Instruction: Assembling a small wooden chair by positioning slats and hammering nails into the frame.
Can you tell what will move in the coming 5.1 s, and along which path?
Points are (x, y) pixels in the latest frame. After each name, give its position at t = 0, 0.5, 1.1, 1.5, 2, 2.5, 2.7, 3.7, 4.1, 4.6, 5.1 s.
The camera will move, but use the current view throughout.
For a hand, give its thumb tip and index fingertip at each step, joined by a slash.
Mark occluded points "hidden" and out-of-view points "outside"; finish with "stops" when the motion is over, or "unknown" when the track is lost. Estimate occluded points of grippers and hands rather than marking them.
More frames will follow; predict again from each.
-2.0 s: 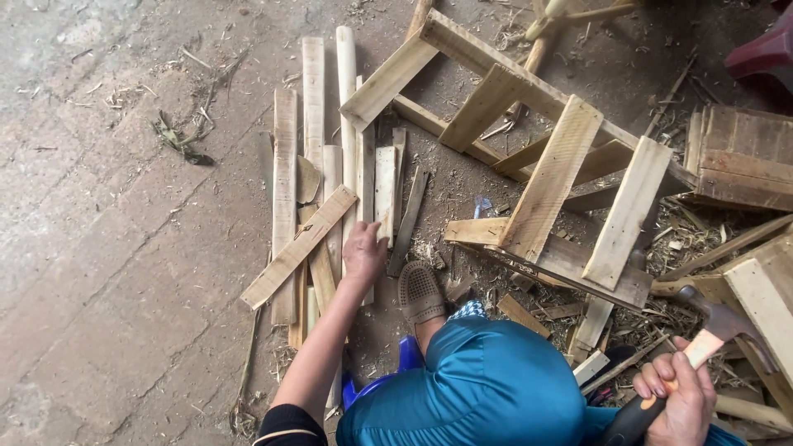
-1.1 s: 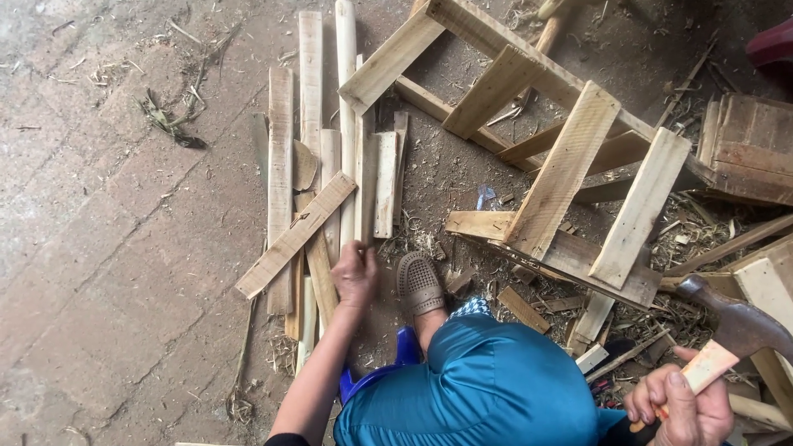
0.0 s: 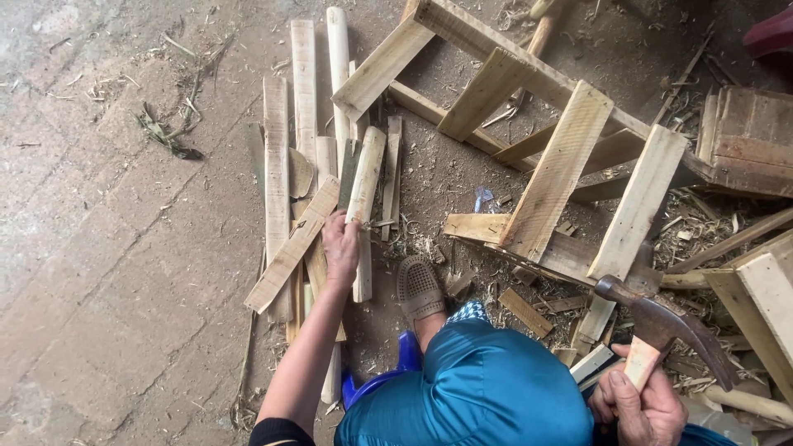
claw hammer: (643, 357) (640, 354) (626, 339) (607, 344) (607, 342) (592, 349) (596, 356) outside (667, 419) (684, 420) (684, 420)
short pale wooden slat: (365, 177) (351, 170) (343, 158) (356, 150) stops
thin brown wood strip: (392, 171) (392, 171) (392, 171) (381, 152) (386, 164) (369, 172) stops
yellow plastic bag of nails: hidden hidden hidden hidden hidden hidden hidden outside outside outside (684, 430)
clear whitish plastic bag: hidden hidden hidden hidden hidden (704, 436) (704, 436) (704, 436) (704, 436) (704, 436) (677, 429)
left hand: (354, 223)/(358, 224) (341, 228)/(347, 225) (333, 216)/(327, 189) (396, 210)/(392, 177) (384, 202)/(380, 173) (392, 252)/(389, 239) (386, 255)/(389, 248) (375, 241)/(377, 232) (373, 179)/(369, 163) (460, 238)/(464, 223) (531, 262)/(540, 236)
right hand: (618, 373)/(616, 348) (615, 371)/(614, 347) (606, 363)/(606, 339) (588, 370)/(598, 342) (589, 371)/(599, 345) (574, 381)/(585, 353) (578, 386)/(589, 355) outside outside outside (688, 442)/outside

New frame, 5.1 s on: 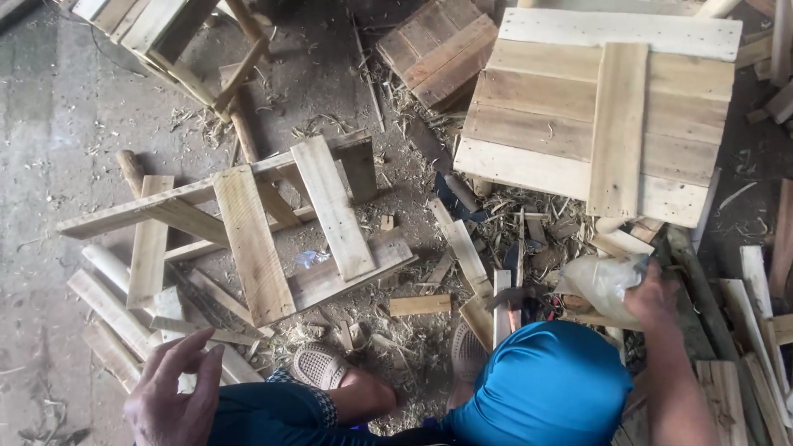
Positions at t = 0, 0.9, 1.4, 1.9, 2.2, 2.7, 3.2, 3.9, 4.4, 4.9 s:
yellow plastic bag of nails: (616, 278) (683, 289) (706, 274) outside outside (444, 310) (335, 342) (371, 384) (373, 330) (381, 333)
clear whitish plastic bag: (600, 287) (611, 276) (629, 273) stops
left hand: (218, 354)/(205, 333) (205, 341)/(195, 333) (213, 345)/(203, 333) unknown
right hand: (623, 286)/(657, 254) (737, 295)/(727, 294) (792, 283)/(786, 268) outside outside (565, 361)/(503, 385) outside/(304, 380) outside (360, 396)/(332, 365) (368, 403)/(338, 378)

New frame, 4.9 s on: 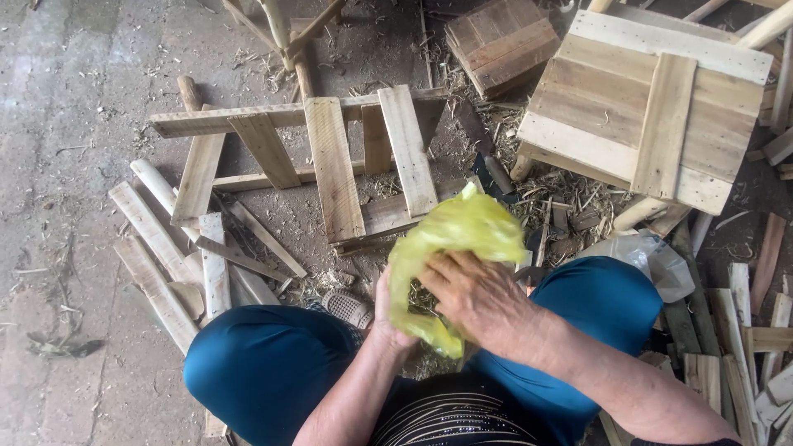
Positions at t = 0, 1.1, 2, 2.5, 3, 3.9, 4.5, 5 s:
yellow plastic bag of nails: (446, 254) (472, 256) (753, 118) (736, 143) (701, 115) (753, 89) (694, 91) (689, 89)
left hand: (397, 253)/(430, 248) (420, 250)/(451, 246) (675, 105)/(705, 117) (712, 95)/(680, 81) (656, 128)/(660, 99) (735, 63)/(732, 60) (648, 119)/(656, 96) (638, 152)/(674, 131)
right hand: (440, 301)/(421, 273) (462, 266)/(451, 260) (736, 95)/(720, 104) (715, 121)/(711, 118) (709, 124)/(701, 122) (730, 110)/(728, 100) (722, 151)/(719, 144) (709, 141)/(710, 136)

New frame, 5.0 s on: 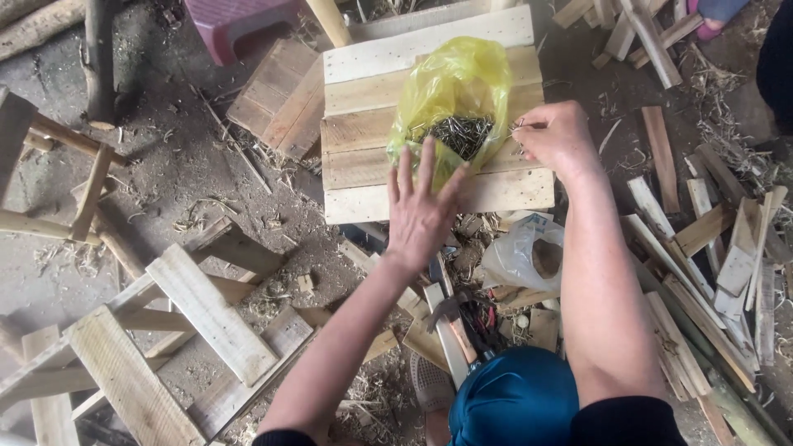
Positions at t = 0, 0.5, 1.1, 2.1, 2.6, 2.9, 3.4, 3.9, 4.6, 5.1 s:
yellow plastic bag of nails: (452, 111) (446, 93) (443, 90) (434, 105) (436, 126) stops
left hand: (447, 194)/(463, 162) (434, 102)/(437, 97) (430, 134)/(434, 104) (446, 177)/(445, 171) (438, 202)/(438, 193) stops
right hand: (516, 132)/(517, 124) (516, 132)/(515, 127) (524, 128)/(515, 120) (462, 126)/(451, 118) (448, 141)/(448, 115) (463, 117)/(460, 108) (477, 108)/(474, 104) (466, 123)/(463, 104) (483, 123)/(474, 134) (477, 139)/(464, 109)

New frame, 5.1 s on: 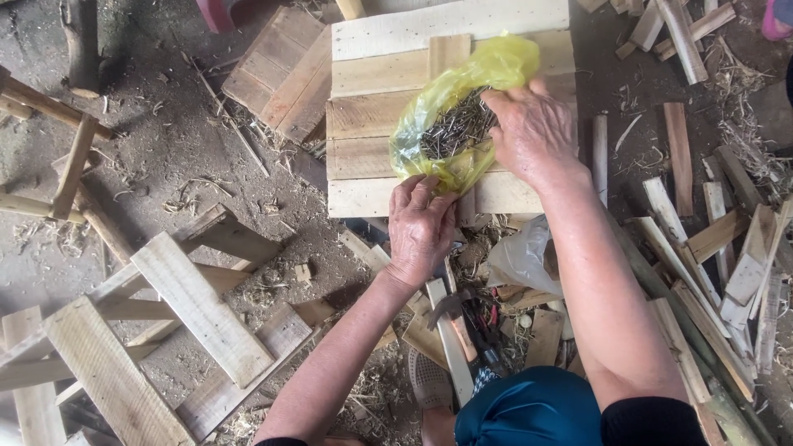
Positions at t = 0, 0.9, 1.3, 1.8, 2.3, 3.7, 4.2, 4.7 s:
handful of nails: hidden hidden hidden hidden (503, 115) outside outside outside
left hand: (447, 207)/(450, 192) (429, 198)/(431, 180) (404, 166)/(388, 137) (384, 201)/(380, 180) (395, 208)/(402, 191) outside outside outside
right hand: (496, 134)/(485, 99) (484, 137)/(477, 115) (492, 127)/(486, 123) (488, 108)/(486, 89) (493, 120)/(489, 109) outside outside outside

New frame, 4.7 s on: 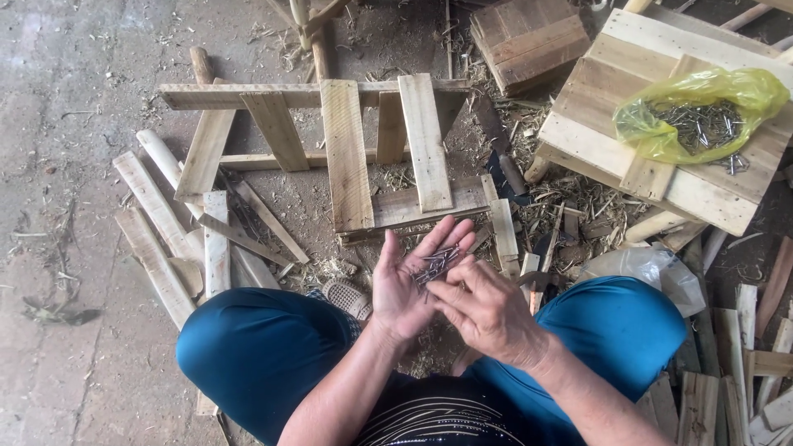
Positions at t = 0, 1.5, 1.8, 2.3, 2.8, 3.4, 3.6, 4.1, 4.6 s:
handful of nails: (435, 266) (436, 283) (436, 289) (438, 290) (439, 284) stops
left hand: (382, 231)/(450, 217) (387, 235)/(463, 227) (390, 236)/(463, 230) (392, 235)/(465, 231) (385, 234)/(462, 227) (381, 232)/(461, 226) stops
right hand: (436, 305)/(430, 285) (459, 277)/(454, 267) (451, 280)/(442, 274) (455, 275)/(458, 269) (472, 274)/(457, 269) (474, 271)/(461, 265) (498, 262)/(485, 263) (463, 282)/(459, 272) (471, 270)/(465, 254)

